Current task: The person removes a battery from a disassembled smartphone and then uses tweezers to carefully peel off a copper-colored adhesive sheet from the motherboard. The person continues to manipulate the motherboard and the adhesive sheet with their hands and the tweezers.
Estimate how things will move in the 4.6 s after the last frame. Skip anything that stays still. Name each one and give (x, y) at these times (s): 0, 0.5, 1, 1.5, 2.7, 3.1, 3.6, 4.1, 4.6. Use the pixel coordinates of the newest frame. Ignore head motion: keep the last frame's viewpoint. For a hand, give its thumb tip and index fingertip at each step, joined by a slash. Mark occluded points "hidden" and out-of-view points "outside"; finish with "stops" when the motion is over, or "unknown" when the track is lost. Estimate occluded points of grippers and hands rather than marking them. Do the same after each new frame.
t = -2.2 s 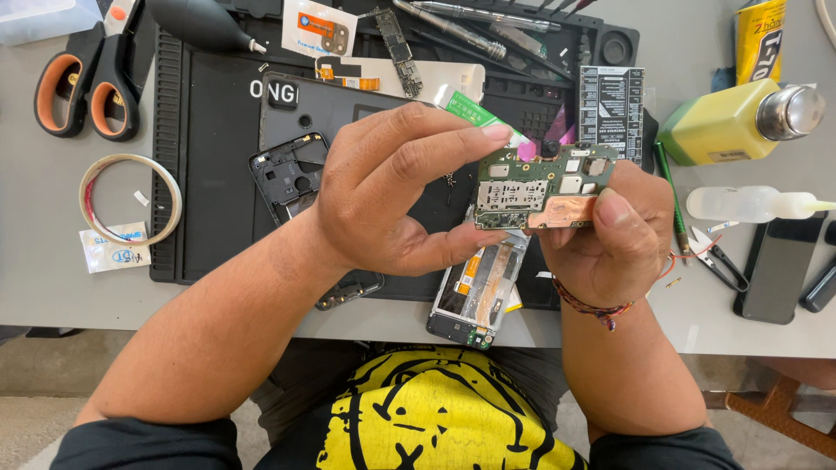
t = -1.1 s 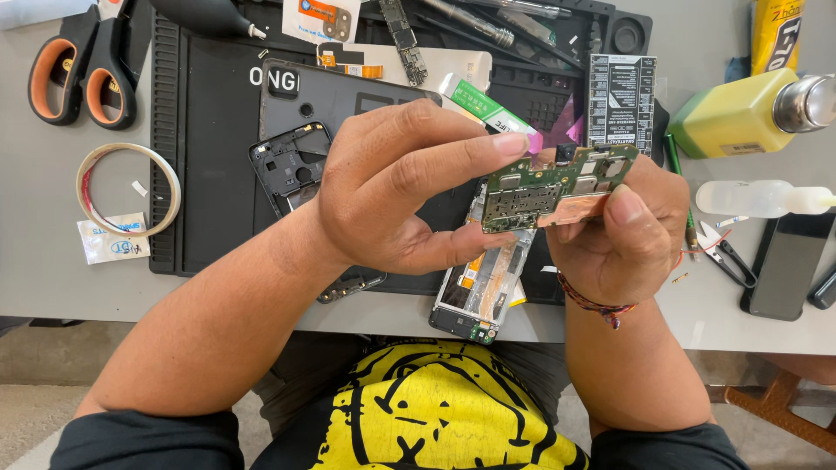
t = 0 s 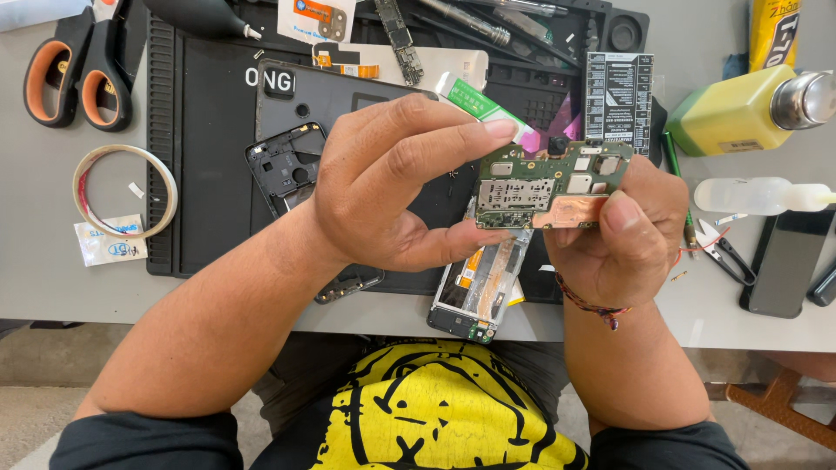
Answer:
green phone motherboard with copper foil: (549, 187) (547, 186) (548, 184) (548, 178) (525, 171) (522, 178) (526, 164) (510, 128) (510, 114)
left hand: (501, 239)/(496, 128) (498, 235)/(497, 128) (500, 232)/(496, 126) (496, 218)/(512, 177) (489, 156)/(468, 166) (488, 162)/(470, 171) (493, 173)/(483, 160) (468, 122)/(471, 54) (472, 127)/(464, 107)
right hand: (606, 208)/(574, 239) (605, 204)/(569, 232) (603, 206)/(571, 234) (618, 202)/(566, 233) (556, 154)/(543, 140) (547, 165)/(535, 159) (554, 149)/(544, 147) (491, 171)/(490, 169) (569, 120)/(557, 142)

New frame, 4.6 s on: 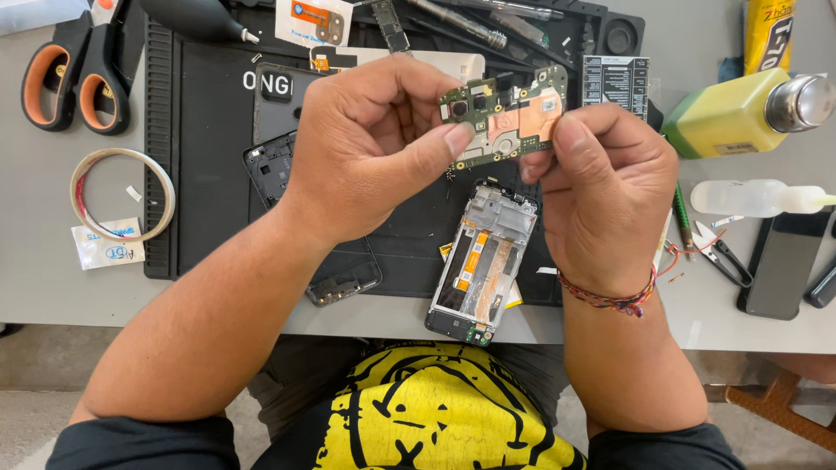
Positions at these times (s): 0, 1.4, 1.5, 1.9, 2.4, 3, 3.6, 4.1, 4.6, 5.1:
green phone motherboard with copper foil: (506, 117) (538, 174) (539, 173) (531, 156) (524, 131) (456, 88) (469, 88) (471, 89) (481, 96) (482, 94)
metal tweezers: (662, 243) (662, 243) (662, 243) (662, 243) (662, 243) (662, 243) (666, 247) (733, 320) outside (452, 439)
left hand: (468, 131)/(460, 110) (470, 200)/(471, 174) (469, 200)/(469, 174) (467, 179)/(469, 157) (470, 142)/(468, 147) (415, 106)/(413, 104) (437, 114)/(435, 101) (437, 112)/(431, 113) (445, 117)/(441, 115) (450, 121)/(450, 117)
right hand: (565, 124)/(553, 145) (601, 194)/(592, 200) (600, 191)/(588, 202) (595, 177)/(585, 179) (586, 153)/(587, 152) outside (661, 301)/(667, 308) (782, 350)/(781, 358) (576, 467)/(586, 468) (458, 459)/(477, 426)

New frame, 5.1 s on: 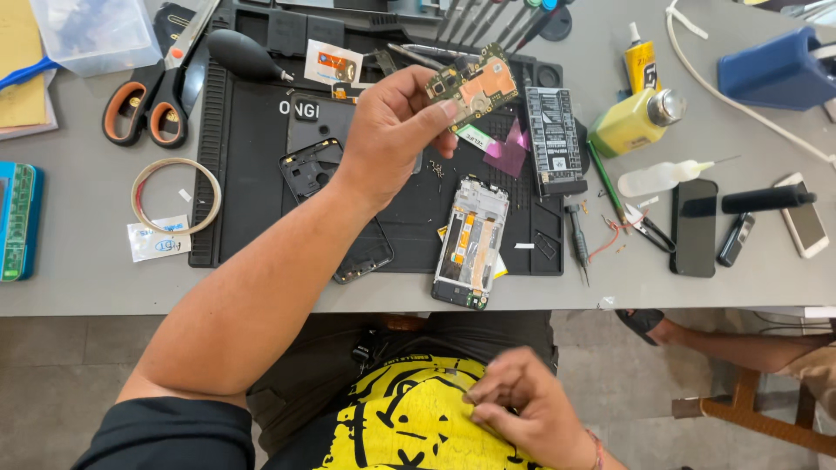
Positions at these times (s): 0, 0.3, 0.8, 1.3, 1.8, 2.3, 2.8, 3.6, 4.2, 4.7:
green phone motherboard with copper foil: (474, 87) (471, 80) (469, 74) (477, 90) (482, 97) (496, 114) (493, 111) (499, 117) stops
metal tweezers: (468, 392) (559, 363) (557, 159) (495, 154) (495, 150) (492, 156) (480, 151) (486, 163) stops
left hand: (455, 106)/(454, 106) (459, 104)/(455, 97) (462, 102)/(445, 102) (467, 115)/(443, 114) (471, 122)/(449, 120) (473, 131)/(447, 129) (473, 133)/(449, 133) stops
right hand: (475, 410)/(488, 373) (578, 345)/(565, 342) (580, 205)/(601, 193) (500, 183)/(519, 187) (516, 181)/(532, 182) (516, 188)/(533, 194) (508, 178)/(528, 187) (505, 186)/(527, 198) stops

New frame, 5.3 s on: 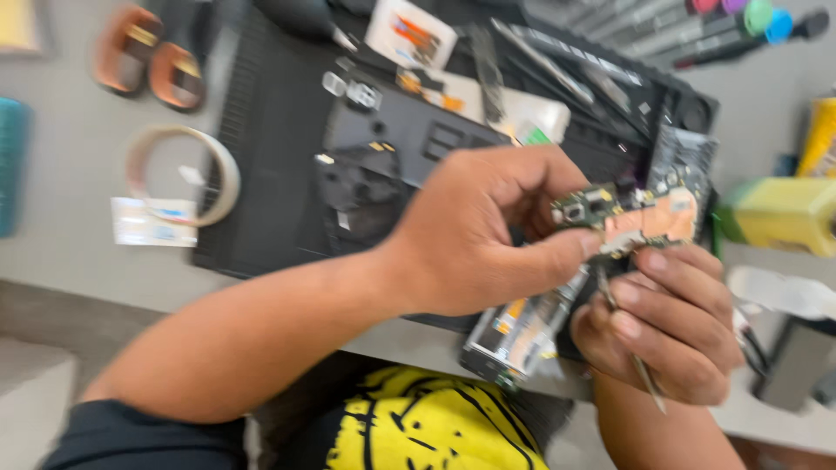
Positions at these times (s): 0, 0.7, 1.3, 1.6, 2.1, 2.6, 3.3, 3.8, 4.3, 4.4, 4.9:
green phone motherboard with copper foil: (627, 218) (596, 124) (556, 129) (551, 127) (567, 177) (586, 183) stops
metal tweezers: (627, 337) (669, 300) (642, 207) (630, 165) (620, 198) (610, 232) (603, 229) (604, 228) (606, 228) stops
left hand: (590, 237)/(573, 222) (577, 181)/(566, 141) (582, 180)/(561, 106) (563, 162)/(551, 110) (587, 208)/(569, 168) (596, 212)/(584, 166) (598, 212)/(587, 170) (598, 210)/(588, 168) (599, 210)/(591, 166) (599, 210)/(591, 166) (597, 212)/(583, 163)
right hand: (588, 305)/(623, 326) (638, 269)/(654, 255) (677, 230)/(702, 177) (633, 179)/(626, 150) (601, 228)/(604, 222) (604, 244)/(615, 242) (596, 243)/(609, 240) (598, 242)/(614, 239) (601, 243)/(611, 241) stops

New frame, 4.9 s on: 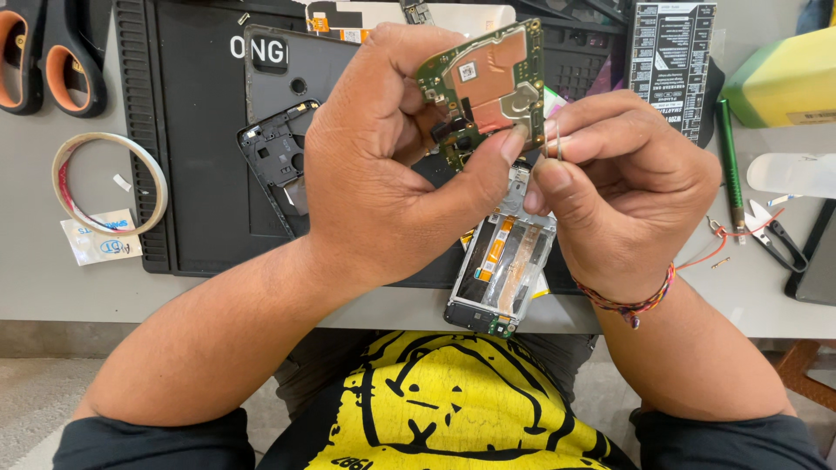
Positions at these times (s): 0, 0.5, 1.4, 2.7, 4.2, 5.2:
green phone motherboard with copper foil: (486, 94) (490, 94) (491, 96) (490, 96) (518, 122) (515, 119)
metal tweezers: (554, 146) (548, 147) (547, 147) (544, 148) (623, 148) (626, 151)
left hand: (511, 131)/(476, 71) (509, 126)/(483, 74) (511, 133)/(484, 72) (512, 131)/(486, 70) (516, 157)/(507, 110) (520, 147)/(515, 118)
right hand: (545, 164)/(561, 162) (539, 165)/(557, 164) (541, 167)/(560, 162) (539, 167)/(558, 163) (548, 132)/(555, 150) (544, 149)/(551, 158)

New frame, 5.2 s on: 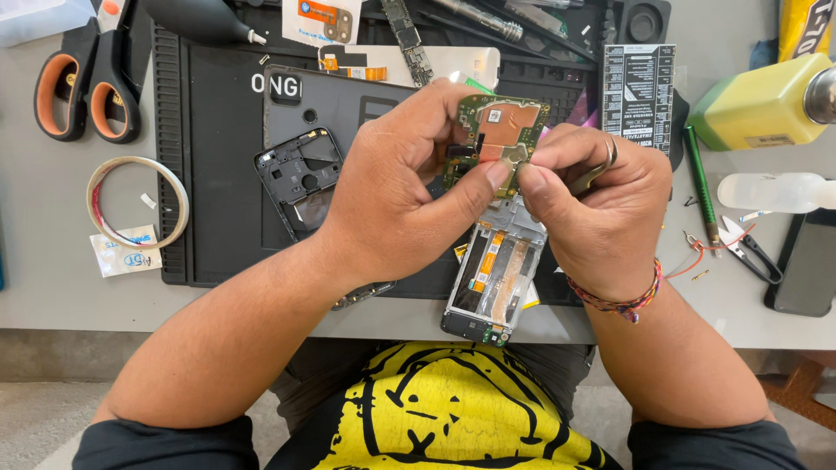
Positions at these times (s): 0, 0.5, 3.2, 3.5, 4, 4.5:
green phone motherboard with copper foil: (498, 144) (494, 143) outside outside (388, 4) outside
left hand: (500, 166)/(496, 142) (490, 161)/(480, 144) (412, 19)/outside (395, 14)/outside (408, 15)/outside outside

